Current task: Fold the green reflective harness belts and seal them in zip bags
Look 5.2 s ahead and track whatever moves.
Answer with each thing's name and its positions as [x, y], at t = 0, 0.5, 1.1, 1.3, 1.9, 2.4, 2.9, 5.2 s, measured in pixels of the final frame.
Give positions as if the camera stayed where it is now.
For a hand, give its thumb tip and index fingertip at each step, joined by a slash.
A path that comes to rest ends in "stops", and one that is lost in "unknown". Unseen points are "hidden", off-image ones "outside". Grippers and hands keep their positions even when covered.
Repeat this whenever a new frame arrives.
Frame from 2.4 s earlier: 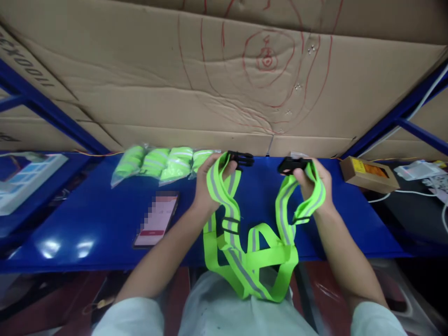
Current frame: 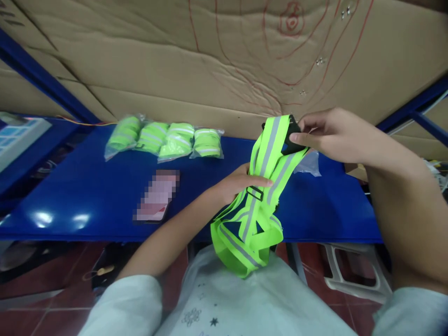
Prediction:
green reflective harness belt: [260, 191] [268, 200] [274, 198] [284, 210] [255, 203] [270, 196] [273, 180] hidden
left hand: [279, 186]/[278, 177] [297, 190]/[278, 156] [306, 180]/[288, 151] [312, 205]/[303, 199] [273, 189]/[261, 171] [296, 174]/[278, 122] [295, 134]/[290, 122] unknown
right hand: [291, 136]/[301, 143] [289, 142]/[293, 146] [292, 142]/[302, 148] [299, 145]/[309, 148] [284, 157]/[289, 160] [284, 144]/[293, 144] [291, 134]/[290, 134] unknown

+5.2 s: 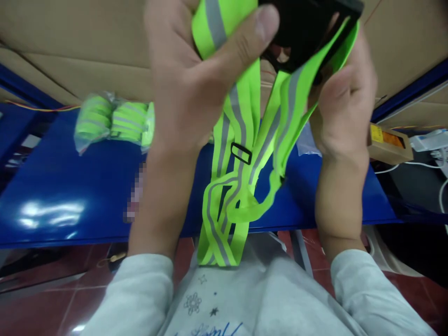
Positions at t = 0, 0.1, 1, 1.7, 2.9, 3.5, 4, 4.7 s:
green reflective harness belt: hidden [253, 144] [254, 185] [275, 223] [268, 196] [266, 191] [264, 190] [261, 190]

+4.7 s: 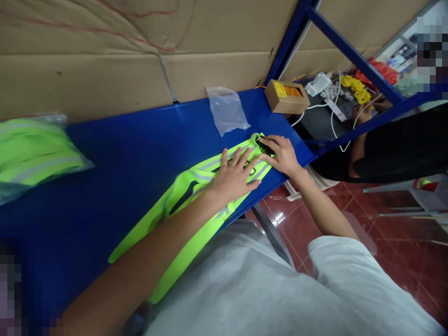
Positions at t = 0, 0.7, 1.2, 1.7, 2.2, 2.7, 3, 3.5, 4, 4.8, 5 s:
green reflective harness belt: [199, 191] [195, 192] [193, 198] [201, 193] [203, 191] [206, 190] [209, 190] [219, 184] [216, 183] [220, 180] [220, 181]
left hand: [261, 179]/[259, 157] [261, 177]/[254, 156] [259, 182]/[242, 157] [257, 189]/[236, 157] [253, 182]/[233, 160] [253, 182]/[231, 165] [253, 186]/[231, 163] [254, 184]/[231, 158] [250, 179]/[229, 157] [207, 209]/[215, 191] [220, 213]/[210, 194]
right hand: [262, 151]/[259, 140] [259, 148]/[252, 131] [249, 161]/[243, 150] [250, 156]/[254, 142] [241, 169]/[237, 163] [237, 167]/[245, 153] [238, 167]/[246, 153] [240, 157]/[244, 143] [239, 159]/[232, 142] [237, 164]/[230, 148] [237, 167]/[229, 150]

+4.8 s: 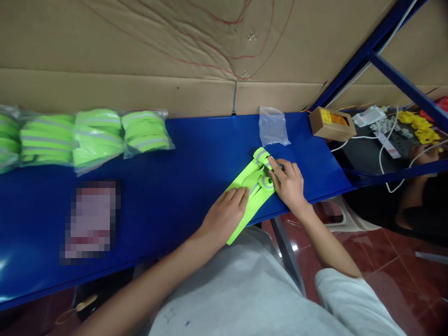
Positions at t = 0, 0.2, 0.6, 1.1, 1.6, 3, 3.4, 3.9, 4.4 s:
left hand: [237, 203]/[246, 191] [247, 211]/[242, 192] [260, 184]/[269, 176] [270, 183]/[277, 177] [264, 190]/[266, 190] [259, 212]/[252, 189] [252, 205]/[249, 187] [250, 179]/[248, 171] [254, 181]/[246, 165]
right hand: [272, 173]/[268, 158] [270, 175]/[267, 159] [276, 172]/[272, 156] [280, 168]/[276, 151] [278, 168]/[276, 152] [265, 177]/[271, 168] [268, 172]/[274, 159] stops

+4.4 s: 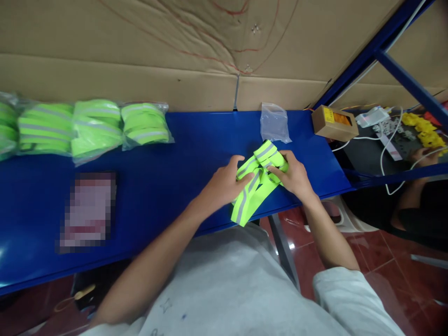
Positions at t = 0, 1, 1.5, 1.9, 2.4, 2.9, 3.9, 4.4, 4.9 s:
green reflective harness belt: [259, 177] [257, 175] [249, 179] [247, 190] [261, 189] [258, 179] [254, 180] [254, 187] [254, 191]
left hand: [253, 178]/[245, 161] [235, 197]/[246, 181] [243, 210]/[249, 191] [234, 222]/[245, 213] [256, 176]/[260, 178] [257, 168]/[260, 163] [257, 184]/[248, 173] [258, 201]/[250, 179] [255, 205]/[259, 175]
right hand: [270, 168]/[277, 156] [268, 165]/[274, 158] [258, 189]/[250, 172] [266, 192]/[249, 181] [267, 194]/[253, 195] [266, 177]/[267, 166] [254, 161]/[256, 166] [247, 190]/[254, 179] [240, 195]/[250, 184]

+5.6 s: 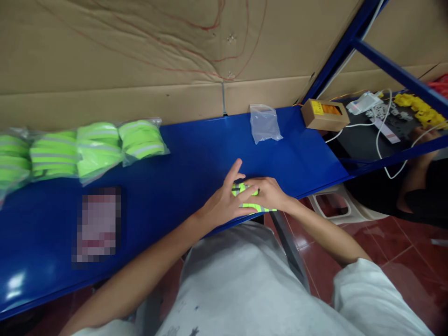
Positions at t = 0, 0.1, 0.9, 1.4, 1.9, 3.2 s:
green reflective harness belt: [251, 196] [253, 193] [284, 146] [249, 134] [243, 152] [236, 176]
clear plastic zip bag: [265, 123] [265, 123] [238, 142] [210, 154] [200, 165] [202, 181]
left hand: [253, 207]/[257, 188] [255, 207]/[259, 180] [253, 154]/[234, 134] [222, 166]/[212, 133] [217, 172]/[207, 140] [231, 188]/[222, 153]
right hand: [239, 198]/[242, 191] [241, 196]/[245, 188] [283, 135]/[284, 140] [242, 123]/[243, 130] [229, 151]/[238, 141] [224, 172]/[224, 163]

